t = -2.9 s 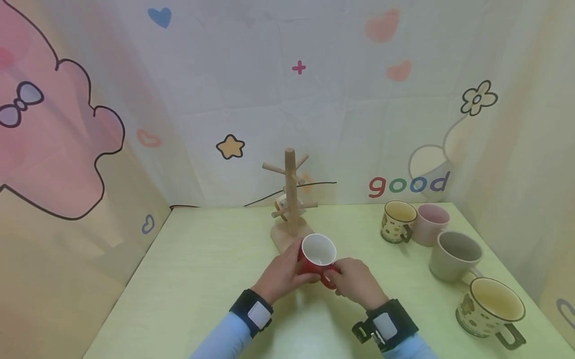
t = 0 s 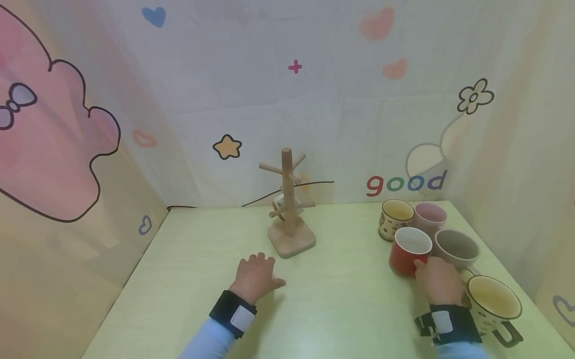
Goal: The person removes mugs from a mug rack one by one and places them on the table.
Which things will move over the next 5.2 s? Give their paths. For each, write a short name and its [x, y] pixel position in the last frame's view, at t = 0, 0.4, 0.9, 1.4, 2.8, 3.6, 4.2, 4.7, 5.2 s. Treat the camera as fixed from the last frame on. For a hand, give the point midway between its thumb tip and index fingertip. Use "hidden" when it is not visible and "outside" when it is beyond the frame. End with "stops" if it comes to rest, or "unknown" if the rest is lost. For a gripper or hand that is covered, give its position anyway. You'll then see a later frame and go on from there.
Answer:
left hand: [282, 270] [283, 271] [282, 270] [282, 270] [275, 225] [278, 216] [279, 215] [284, 219] [275, 214]
right hand: [418, 261] [419, 266] [419, 267] [420, 262] [334, 246] [315, 209] [314, 204] [314, 203] [299, 213]

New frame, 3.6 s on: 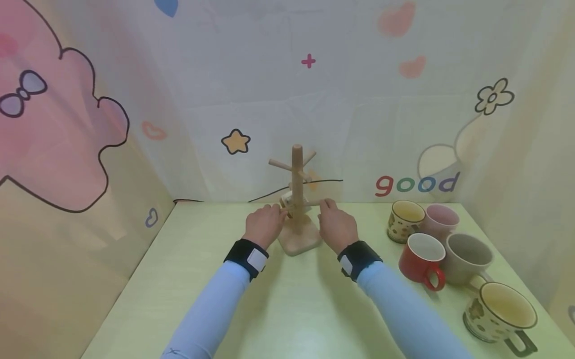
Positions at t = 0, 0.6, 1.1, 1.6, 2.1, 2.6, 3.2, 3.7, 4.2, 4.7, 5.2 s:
left hand: [286, 214] [286, 213] [292, 217] [283, 211] [276, 214] [279, 201] [290, 192] [285, 196] [284, 202] [283, 205] [283, 207]
right hand: [323, 208] [322, 203] [323, 201] [307, 212] [289, 219] [296, 221] [297, 223] [303, 224] [318, 212] [317, 207] [317, 206]

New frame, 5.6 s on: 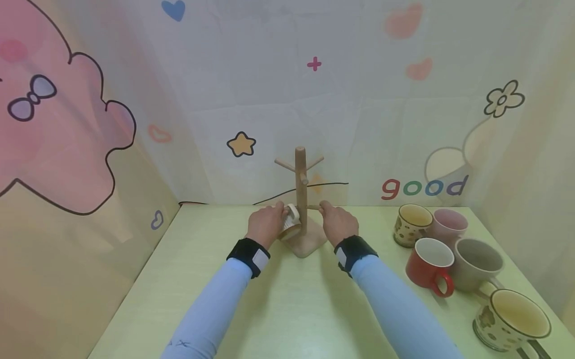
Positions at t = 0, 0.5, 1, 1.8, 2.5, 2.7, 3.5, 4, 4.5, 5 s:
left hand: [288, 211] [288, 212] [289, 213] [288, 214] [275, 216] [273, 220] [281, 225] [285, 223] [284, 220] [281, 221]
right hand: [322, 208] [322, 207] [323, 206] [323, 205] [330, 221] [332, 234] [334, 258] [338, 260] stops

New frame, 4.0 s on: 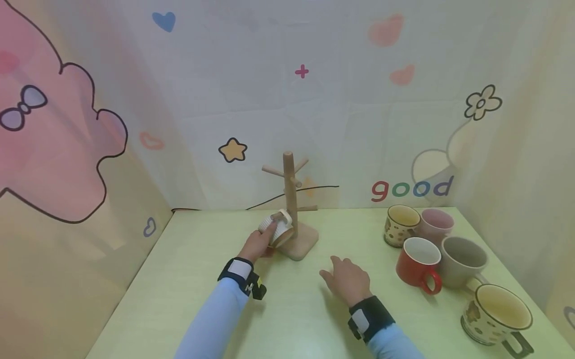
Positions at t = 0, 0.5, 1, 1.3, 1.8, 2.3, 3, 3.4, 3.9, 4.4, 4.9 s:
small white mug: [278, 229] [277, 229] [274, 229] [271, 229] [264, 234] [270, 245] [290, 245] [304, 249] [312, 253] [313, 258] [326, 261]
left hand: [278, 226] [277, 224] [274, 224] [272, 224] [266, 228] [271, 237] [292, 237] [306, 243] [314, 249] [314, 253] [294, 261]
right hand: [330, 261] [330, 262] [331, 261] [331, 261] [332, 261] [329, 260] [323, 262] [323, 267] [323, 267] [326, 269] [339, 271]

